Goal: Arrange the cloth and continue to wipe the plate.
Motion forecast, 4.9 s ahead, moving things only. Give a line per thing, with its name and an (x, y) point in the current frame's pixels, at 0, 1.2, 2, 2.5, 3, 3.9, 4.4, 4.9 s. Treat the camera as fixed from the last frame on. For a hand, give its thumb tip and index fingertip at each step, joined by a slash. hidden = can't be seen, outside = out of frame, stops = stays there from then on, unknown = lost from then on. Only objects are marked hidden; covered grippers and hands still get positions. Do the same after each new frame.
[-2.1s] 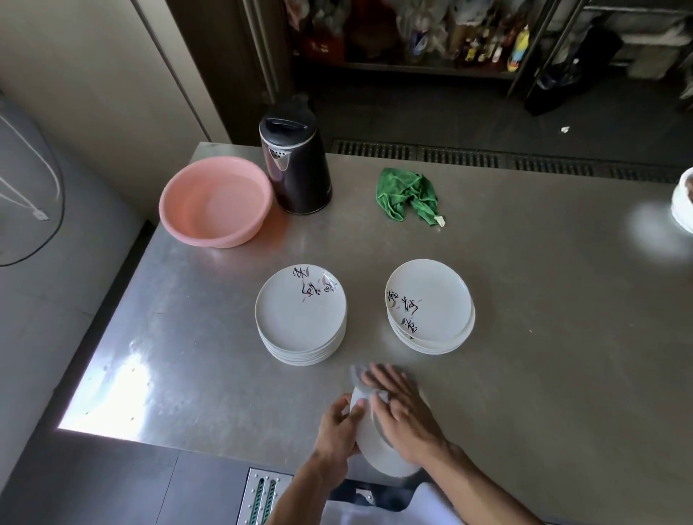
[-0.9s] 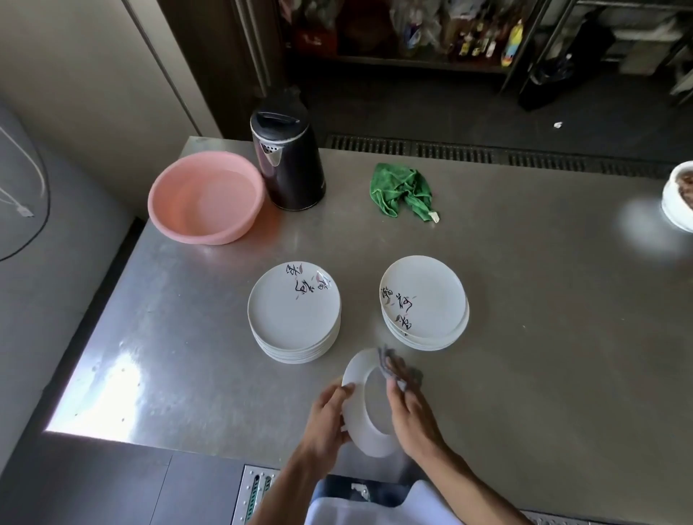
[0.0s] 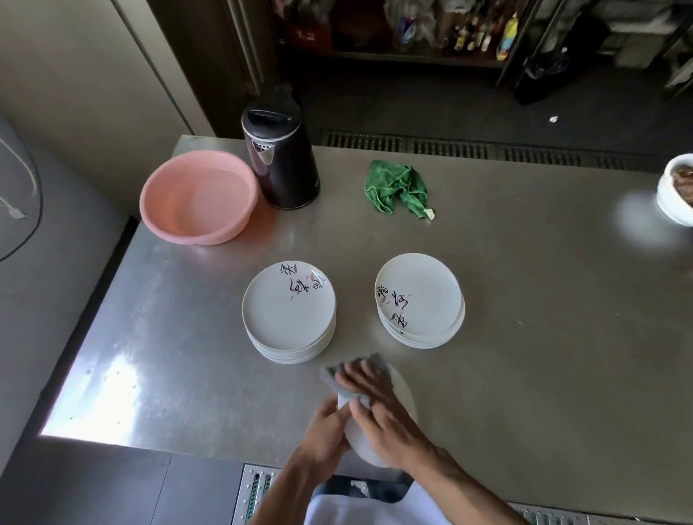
gray wiping cloth: (352, 379) (360, 377) (417, 356) (453, 368) (435, 368) (378, 340) (334, 302) (337, 302)
white plate with calligraphy: (378, 415) (381, 421) (389, 389) (397, 330) (409, 300) (421, 296) stops
left hand: (365, 406)/(370, 398) (370, 415)/(375, 404) (356, 377)/(348, 377) (372, 352)/(370, 335) (384, 315)/(379, 299) (282, 302)/(278, 286) (247, 330)/(258, 324) (247, 326)/(249, 317)
right hand: (351, 395)/(339, 367) (365, 393)/(358, 368) (408, 363)/(402, 353) (456, 360)/(453, 358) (438, 366)/(433, 354) (382, 339)/(369, 332) (334, 315)/(323, 313) (339, 311)/(329, 304)

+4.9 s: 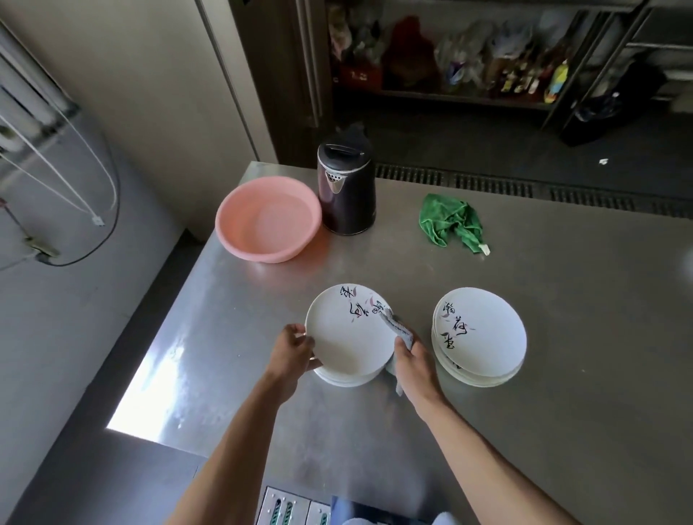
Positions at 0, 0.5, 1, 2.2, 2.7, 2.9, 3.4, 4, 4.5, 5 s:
gray wiping cloth: (397, 330) (458, 381) (457, 442) (464, 421) (425, 421) (464, 414) (459, 412) (413, 412) (445, 413) (418, 420)
white plate with calligraphy: (350, 329) (436, 400) (463, 461) (450, 458) (447, 440) (452, 452) (435, 434) (443, 445) (434, 442) (440, 452)
left hand: (309, 344)/(310, 336) (392, 397)/(411, 374) (420, 459)/(440, 440) (410, 460)/(426, 435) (415, 447)/(421, 437) (419, 470)/(430, 451) (410, 472)/(413, 447) (417, 447)/(425, 439) (406, 452)/(407, 441) (413, 455)/(422, 447)
right hand: (400, 339)/(389, 331) (460, 394)/(461, 364) (431, 454)/(436, 423) (452, 430)/(435, 422) (423, 439)/(410, 416) (444, 435)/(436, 425) (444, 421)/(441, 400) (413, 426)/(400, 407) (435, 425)/(434, 405) (418, 435)/(410, 411)

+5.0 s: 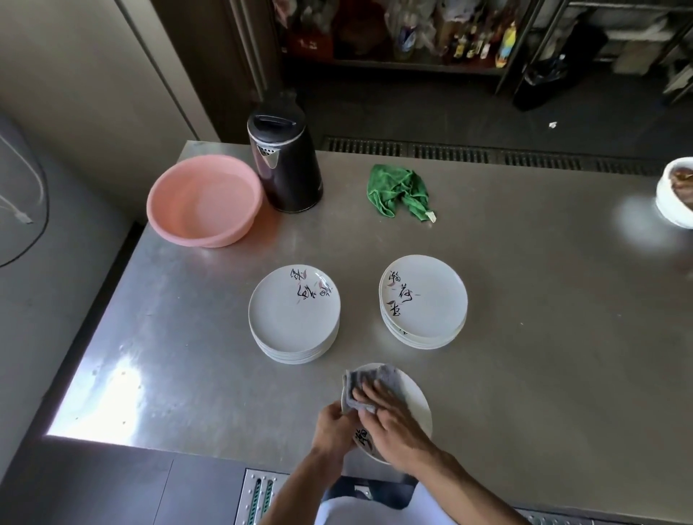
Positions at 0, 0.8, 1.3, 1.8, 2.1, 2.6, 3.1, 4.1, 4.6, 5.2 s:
gray wiping cloth: (368, 386) (363, 387) (393, 376) (375, 409) (408, 361) (393, 388) (397, 396) (364, 384) (365, 383) (381, 377)
white plate with calligraphy: (387, 413) (372, 403) (377, 405) (378, 380) (384, 390) (385, 419) (391, 418) (388, 431) (382, 429) (378, 413)
left hand: (364, 420)/(372, 411) (349, 408)/(356, 398) (350, 422)/(359, 407) (346, 391)/(347, 367) (356, 384)/(355, 386) (359, 398)/(357, 409) (360, 394)/(366, 402) (365, 408)/(370, 401) (366, 415)/(371, 403) (366, 411)/(365, 395)
right hand: (367, 401)/(361, 379) (362, 402)/(355, 377) (378, 389)/(378, 370) (397, 419)/(375, 405) (401, 367)/(396, 359) (388, 404)/(391, 369) (387, 411)/(392, 377) (364, 398)/(356, 367) (359, 397)/(355, 365) (373, 381)/(370, 356)

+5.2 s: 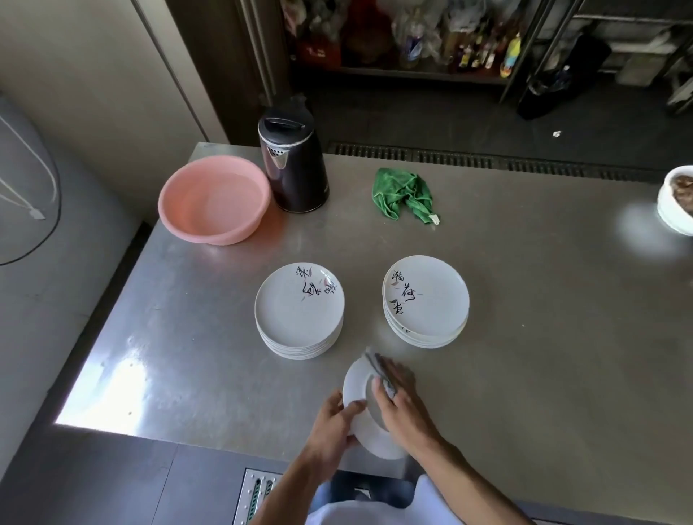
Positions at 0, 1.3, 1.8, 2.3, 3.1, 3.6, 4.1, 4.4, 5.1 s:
gray wiping cloth: (383, 372) (363, 373) (355, 386) (393, 377) (361, 379) (391, 396) (450, 358) (432, 387) (420, 378)
white plate with calligraphy: (379, 408) (377, 417) (381, 423) (379, 415) (383, 422) (370, 387) (392, 360) (396, 308) (425, 296)
left hand: (368, 405)/(367, 391) (366, 408)/(366, 398) (370, 414)/(372, 404) (365, 420)/(364, 401) (374, 411)/(379, 405) (350, 365)/(366, 373) (357, 366)/(359, 360) (371, 323)/(369, 315) (388, 307)/(386, 303)
right hand: (376, 377)/(373, 353) (362, 383)/(357, 356) (357, 398)/(350, 367) (382, 378)/(385, 352) (358, 395)/(347, 369) (391, 389)/(380, 372) (428, 349)/(432, 347) (435, 362)/(434, 368) (422, 361)/(418, 366)

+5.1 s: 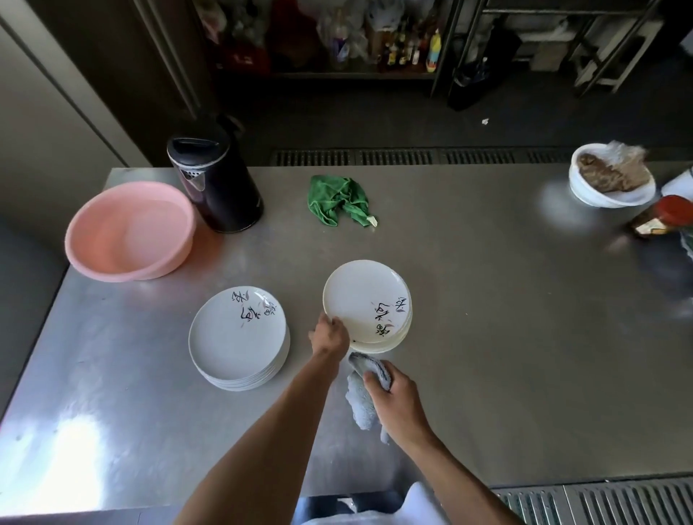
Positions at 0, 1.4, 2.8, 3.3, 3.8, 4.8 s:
gray wiping cloth: (366, 390) (286, 331) (355, 399) (349, 416) (334, 400) (349, 389)
white plate with calligraphy: (237, 332) (236, 334) (341, 418) (351, 412) (350, 409) (351, 415)
left hand: (331, 319)/(331, 315) (192, 361)/(194, 357) (295, 428)/(308, 392) (305, 433)/(319, 396) (304, 423)/(327, 390) (306, 435)/(322, 395)
right hand: (367, 372)/(363, 377) (280, 329)/(277, 334) (356, 422)/(355, 389) (340, 467)/(321, 432) (320, 420)/(313, 388) (324, 413)/(328, 391)

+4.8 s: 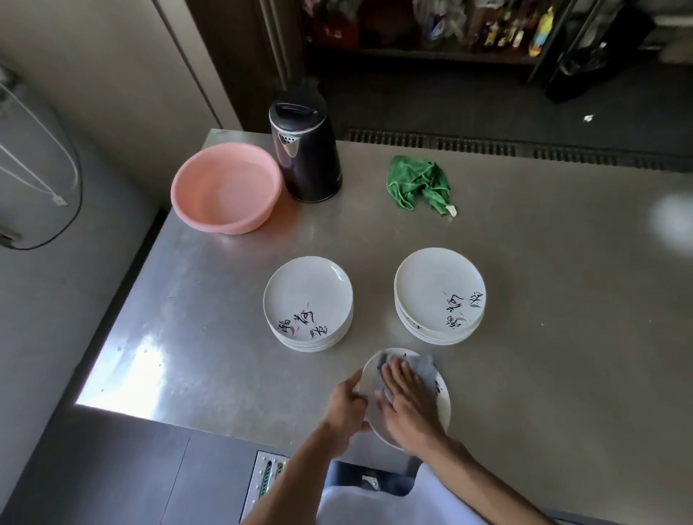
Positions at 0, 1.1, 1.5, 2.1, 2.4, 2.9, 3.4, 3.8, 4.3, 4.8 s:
gray wiping cloth: (406, 373) (389, 367) (359, 378) (396, 366) (368, 373) (357, 372) (367, 363) (377, 368) (386, 399) (423, 346)
white plate with calligraphy: (405, 398) (391, 396) (387, 394) (384, 396) (384, 387) (390, 397) (383, 391) (395, 401) (389, 379) (393, 378)
left hand: (360, 407)/(380, 372) (358, 407)/(370, 391) (358, 394)/(365, 391) (358, 414)/(367, 398) (361, 397)/(364, 398) (366, 413)/(375, 395) (353, 399)/(354, 400) (366, 412)/(372, 400) (354, 381)/(353, 352) (364, 372)/(357, 384)
right hand: (379, 390)/(384, 370) (377, 374)/(376, 352) (356, 391)/(348, 366) (389, 381)/(398, 356) (366, 390)/(366, 357) (358, 385)/(351, 360) (364, 374)/(358, 351) (370, 386)/(371, 357) (390, 423)/(385, 399) (415, 356)/(414, 338)

